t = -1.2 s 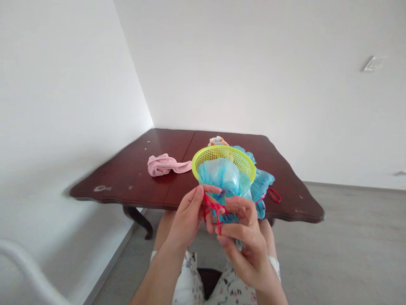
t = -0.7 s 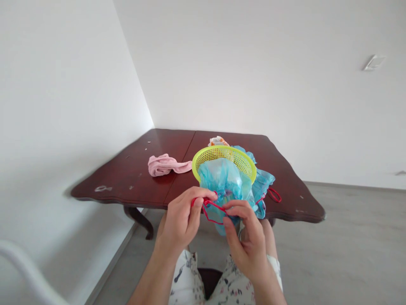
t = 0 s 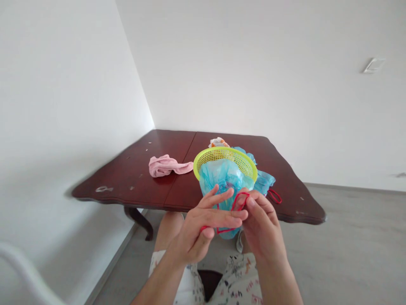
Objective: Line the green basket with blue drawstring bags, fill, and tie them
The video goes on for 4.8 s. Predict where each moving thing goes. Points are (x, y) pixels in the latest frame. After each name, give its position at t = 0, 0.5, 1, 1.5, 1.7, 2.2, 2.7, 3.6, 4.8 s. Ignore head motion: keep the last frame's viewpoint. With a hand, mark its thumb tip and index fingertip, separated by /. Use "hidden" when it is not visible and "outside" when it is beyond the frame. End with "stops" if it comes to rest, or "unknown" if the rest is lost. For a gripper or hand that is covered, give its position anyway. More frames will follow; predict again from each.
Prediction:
filled blue drawstring bag: (224, 181) (225, 182) (227, 178) (227, 174) (226, 172) (226, 169) (219, 166) (215, 167) (227, 155)
left hand: (215, 238)/(241, 227) (194, 198)/(194, 207) (197, 185)/(196, 195) (208, 189)/(207, 161) (216, 190)/(210, 152) (227, 168)/(232, 166) (193, 146)/(195, 133) (182, 137)/(181, 136) (184, 165)/(189, 154)
right hand: (249, 198)/(244, 207) (281, 177)/(284, 194) (263, 191)/(284, 205) (250, 201)/(250, 178) (235, 204)/(252, 165) (216, 175)/(225, 145) (244, 168)/(243, 168) (239, 178)/(242, 187) (238, 120)/(239, 120)

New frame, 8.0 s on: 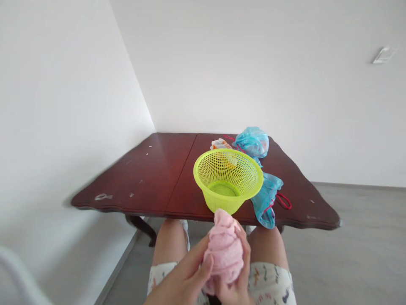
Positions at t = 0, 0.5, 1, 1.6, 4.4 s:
pink cloth: (225, 250) (257, 161) (209, 167) (220, 163) (173, 176)
left hand: (214, 256)/(224, 237) (214, 180)/(200, 154) (203, 160)/(200, 151) (203, 160)/(202, 152) (166, 179)/(164, 174)
right hand: (215, 258)/(237, 228) (251, 172)/(268, 144) (209, 167)/(208, 162) (223, 173)/(220, 177) (223, 231)/(216, 222)

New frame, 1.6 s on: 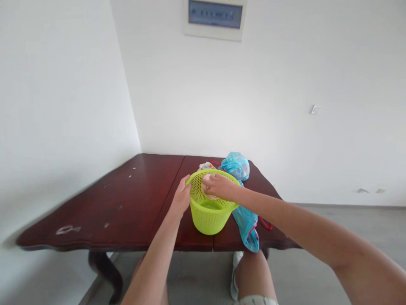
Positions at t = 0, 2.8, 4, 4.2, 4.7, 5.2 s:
empty blue drawstring bag: (247, 225) (247, 225) (256, 220) (249, 240) (241, 260) (242, 265)
pink cloth: (208, 186) (161, 200) stops
left hand: (192, 182)/(191, 175) (152, 204)/(150, 197) (181, 278)/(183, 277) (229, 295)/(226, 267) (206, 301)/(207, 295) (196, 239)/(195, 245)
right hand: (211, 195)/(208, 199) (211, 256)/(205, 244) (265, 226)/(259, 221) (241, 256)/(234, 250) (242, 252)/(239, 244) (220, 253)/(212, 253)

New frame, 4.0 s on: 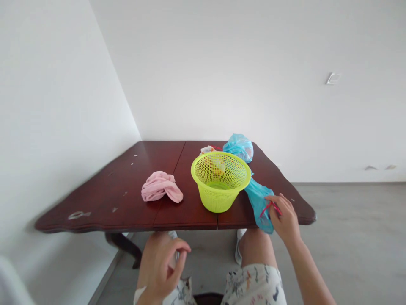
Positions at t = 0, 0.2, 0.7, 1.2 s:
empty blue drawstring bag: (260, 202) (253, 221) (244, 240) (246, 244)
left hand: (187, 254)/(189, 253) (233, 270)/(230, 245) (211, 275)/(212, 268) (200, 221)/(199, 225)
right hand: (269, 206)/(263, 202) (245, 236)/(237, 231) (246, 232)/(242, 224) (223, 234)/(216, 232)

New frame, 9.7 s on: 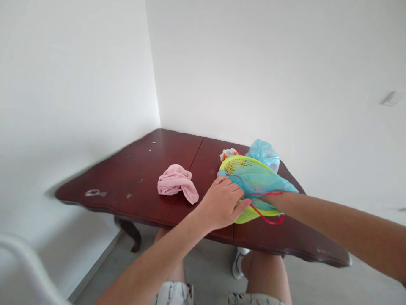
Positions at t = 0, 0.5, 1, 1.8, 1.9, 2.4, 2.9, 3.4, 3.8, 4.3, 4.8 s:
empty blue drawstring bag: (260, 182) (256, 181) (248, 183) (241, 176) (240, 176) (239, 176) (240, 180) (244, 186) (244, 180) (245, 181) (247, 182)
left hand: (251, 202)/(240, 203) (252, 199)/(240, 197) (247, 168)/(241, 161) (241, 157)/(232, 158) (236, 155)/(227, 152) (234, 152)/(226, 158) (221, 166)/(216, 168) (224, 195)/(227, 176) (214, 191)/(215, 197) (217, 200)/(221, 199) (245, 207)/(247, 194)

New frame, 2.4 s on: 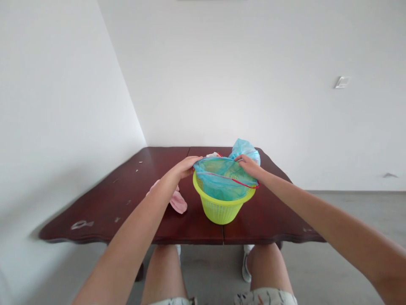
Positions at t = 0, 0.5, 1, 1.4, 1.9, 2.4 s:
empty blue drawstring bag: (224, 176) (224, 180) (225, 185) (224, 179) stops
left hand: (209, 156)/(205, 162) (200, 170)/(197, 174) (199, 196)/(202, 179) (193, 195)/(195, 200) (199, 203)/(203, 201) (220, 203)/(219, 191)
right hand: (240, 165)/(235, 162) (249, 171)/(245, 170) (254, 191)/(254, 194) (254, 198)/(249, 193) (257, 207)/(253, 207) (257, 199)/(253, 189)

